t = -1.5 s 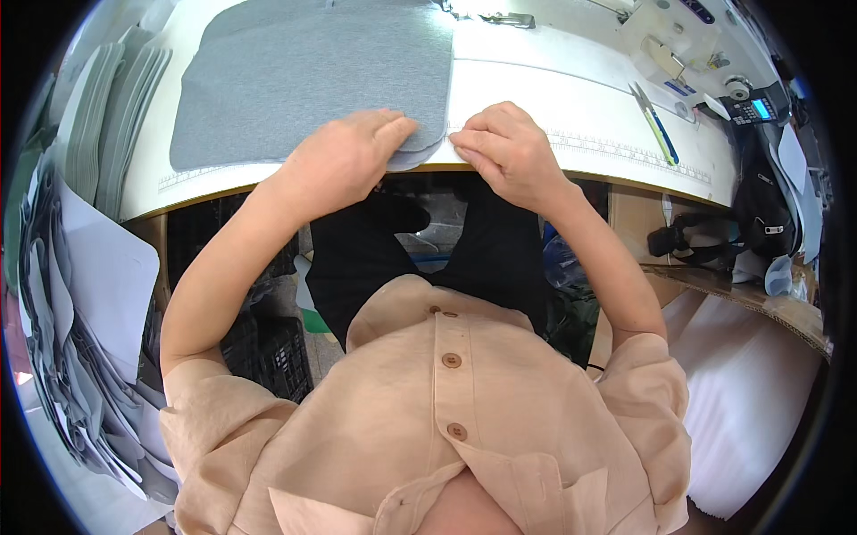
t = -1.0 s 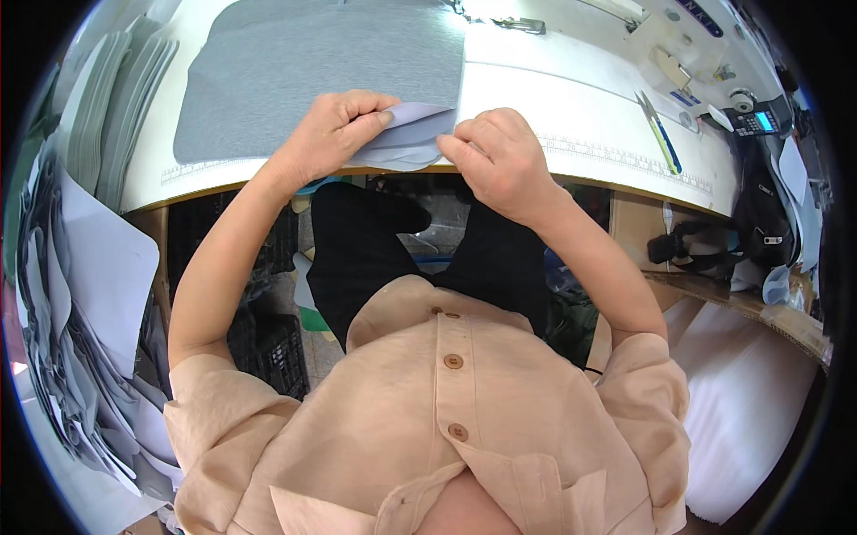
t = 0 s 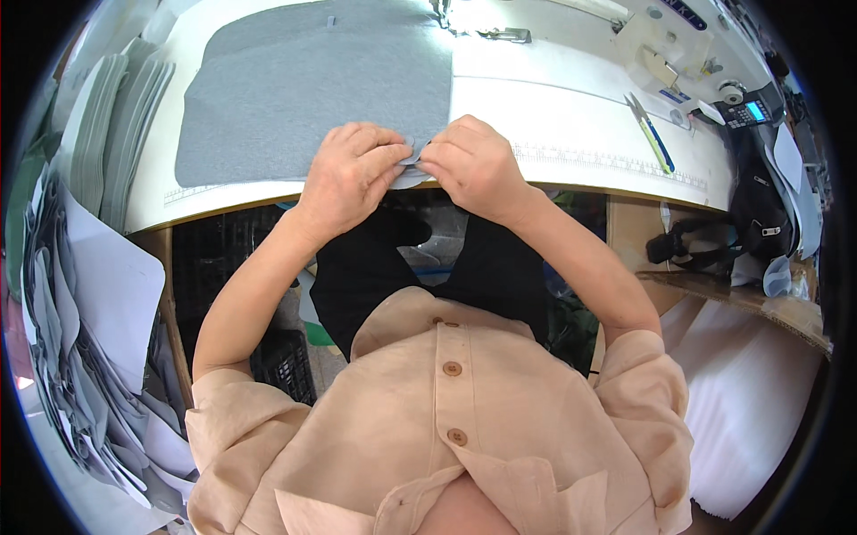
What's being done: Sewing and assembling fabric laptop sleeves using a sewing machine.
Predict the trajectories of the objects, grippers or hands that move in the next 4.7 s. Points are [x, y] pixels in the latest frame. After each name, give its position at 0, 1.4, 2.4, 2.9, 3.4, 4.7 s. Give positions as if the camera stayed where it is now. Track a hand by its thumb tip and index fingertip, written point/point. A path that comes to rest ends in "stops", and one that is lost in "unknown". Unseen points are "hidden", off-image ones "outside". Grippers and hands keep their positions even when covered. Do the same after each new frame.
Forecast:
gray fabric laptop sleeve: [319, 88] [323, 78] [331, 86] [328, 93] [316, 91] [310, 31]
left hand: [394, 168]/[403, 150] [375, 110]/[380, 111] [389, 164]/[403, 157] [392, 182]/[412, 162] [405, 184]/[419, 167] [426, 55]/[434, 50]
right hand: [430, 166]/[434, 160] [441, 159]/[446, 144] [448, 126]/[449, 111] [442, 128]/[450, 106] [452, 131]/[446, 62] [465, 51]/[460, 49]

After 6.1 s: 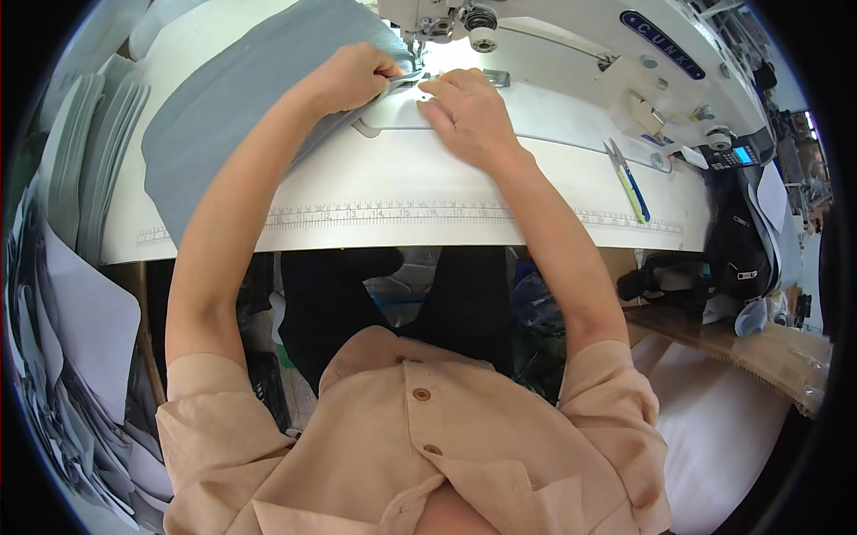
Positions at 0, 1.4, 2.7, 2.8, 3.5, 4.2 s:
gray fabric laptop sleeve: [254, 107] [264, 135] [304, 206] [302, 211] [306, 210] [310, 222]
left hand: [379, 83]/[396, 78] [398, 94]/[403, 82] [350, 331]/[375, 297] [349, 328]/[368, 296] [352, 327]/[366, 301] [366, 317]/[373, 307]
right hand: [420, 112]/[419, 95] [424, 110]/[424, 88] [400, 306]/[398, 287] [400, 307]/[398, 289] [379, 298]/[377, 299] [391, 313]/[393, 320]

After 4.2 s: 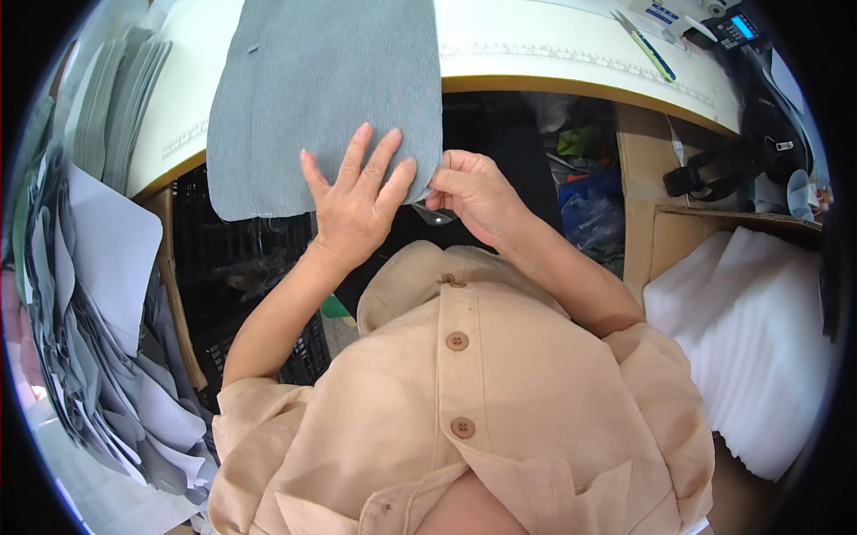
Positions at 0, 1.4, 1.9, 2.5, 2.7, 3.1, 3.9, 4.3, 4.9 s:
gray fabric laptop sleeve: [332, 80] [328, 35] outside outside outside outside outside outside outside
white foam padding sheet: hidden hidden hidden [789, 361] [789, 361] [794, 358] [630, 174] [398, 83] [359, 140]
left hand: [397, 184]/[404, 167] [423, 116]/[428, 105] [406, 27]/[408, 20] outside outside outside [320, 22]/outside [324, 16]/outside outside
right hand: [423, 168]/[427, 178] [453, 42]/outside outside outside [531, 60]/[531, 48] unknown

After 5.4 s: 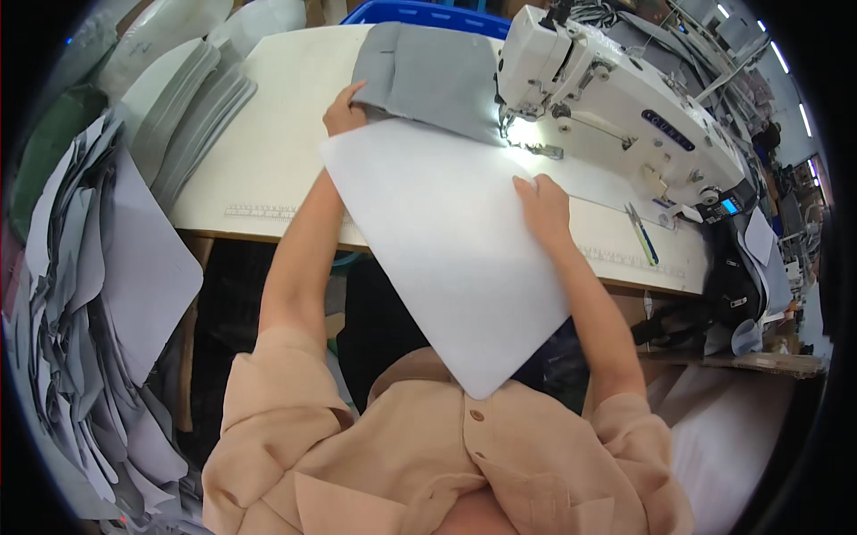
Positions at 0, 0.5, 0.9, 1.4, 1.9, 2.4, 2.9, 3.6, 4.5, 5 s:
gray fabric laptop sleeve: [428, 80] [411, 96] [402, 90] [402, 78] [397, 84] [406, 85] [413, 87] [397, 87] [424, 95] [435, 89]
white foam padding sheet: [455, 241] [470, 270] [452, 263] hidden hidden hidden hidden hidden hidden hidden
left hand: [363, 107]/[366, 83] [362, 152]/[363, 120] [355, 140]/[372, 113] [374, 141]/[392, 117] [391, 181]/[409, 149] [381, 169]/[400, 136] [388, 176]/[409, 145] [359, 142]/[377, 119] [351, 143]/[361, 124] [367, 144]/[376, 116]
right hand: [520, 181]/[532, 195] [397, 192]/[397, 152] [414, 120]/[424, 89] unknown

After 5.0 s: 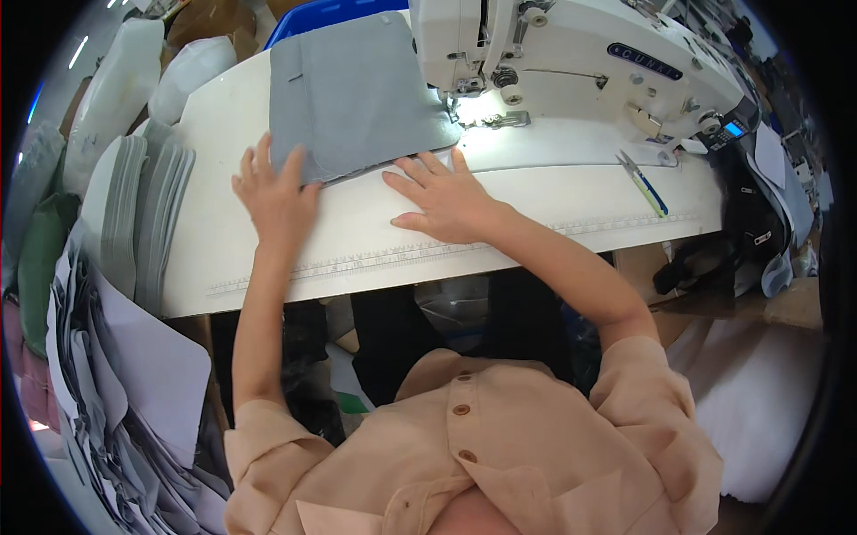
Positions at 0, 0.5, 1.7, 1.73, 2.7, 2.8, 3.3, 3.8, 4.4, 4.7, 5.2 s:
gray fabric laptop sleeve: [356, 96] [344, 104] [328, 138] [322, 143] [332, 158] [332, 157] [325, 178] [341, 208] [348, 201] stops
left hand: [308, 182]/[304, 151] [417, 148]/[442, 135] [431, 142]/[438, 133] [434, 141]/[438, 134] [429, 146]/[433, 123] [426, 147]/[432, 128] [434, 150]/[435, 136] [451, 150]/[441, 131] [401, 187]/[413, 167] [404, 182]/[413, 166] [402, 206]/[419, 176]
right hand: [395, 223]/[390, 173] [432, 211]/[422, 175] [463, 141]/[464, 140] [464, 140]/[464, 140] [432, 185]/[441, 161] [432, 185]/[441, 162] [452, 174]/[454, 164] [470, 172]/[468, 155] [460, 234]/[455, 194] [449, 211]/[450, 196] [451, 204]/[453, 197]

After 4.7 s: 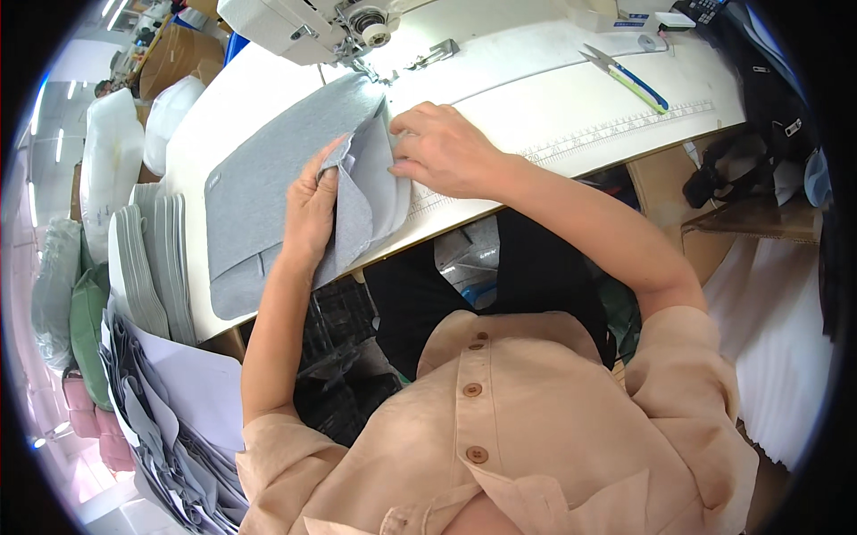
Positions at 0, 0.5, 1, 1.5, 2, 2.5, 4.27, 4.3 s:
gray fabric laptop sleeve: [300, 195] [302, 198] [302, 197] [306, 196] [296, 202] [290, 197] [312, 180] [309, 183]
left hand: [336, 162]/[347, 141] [351, 183]/[357, 148] [353, 185]/[364, 147] [360, 187]/[370, 165] [371, 181]/[383, 161] [368, 177]/[370, 175] [375, 161]/[393, 146] [377, 161]/[394, 147]
right hand: [399, 172]/[399, 155] [402, 164]/[402, 156] [401, 138]/[399, 124] [406, 126]/[409, 125] [414, 129]/[415, 124] [421, 133]/[423, 129] [443, 192]/[426, 154] [444, 190]/[426, 153]

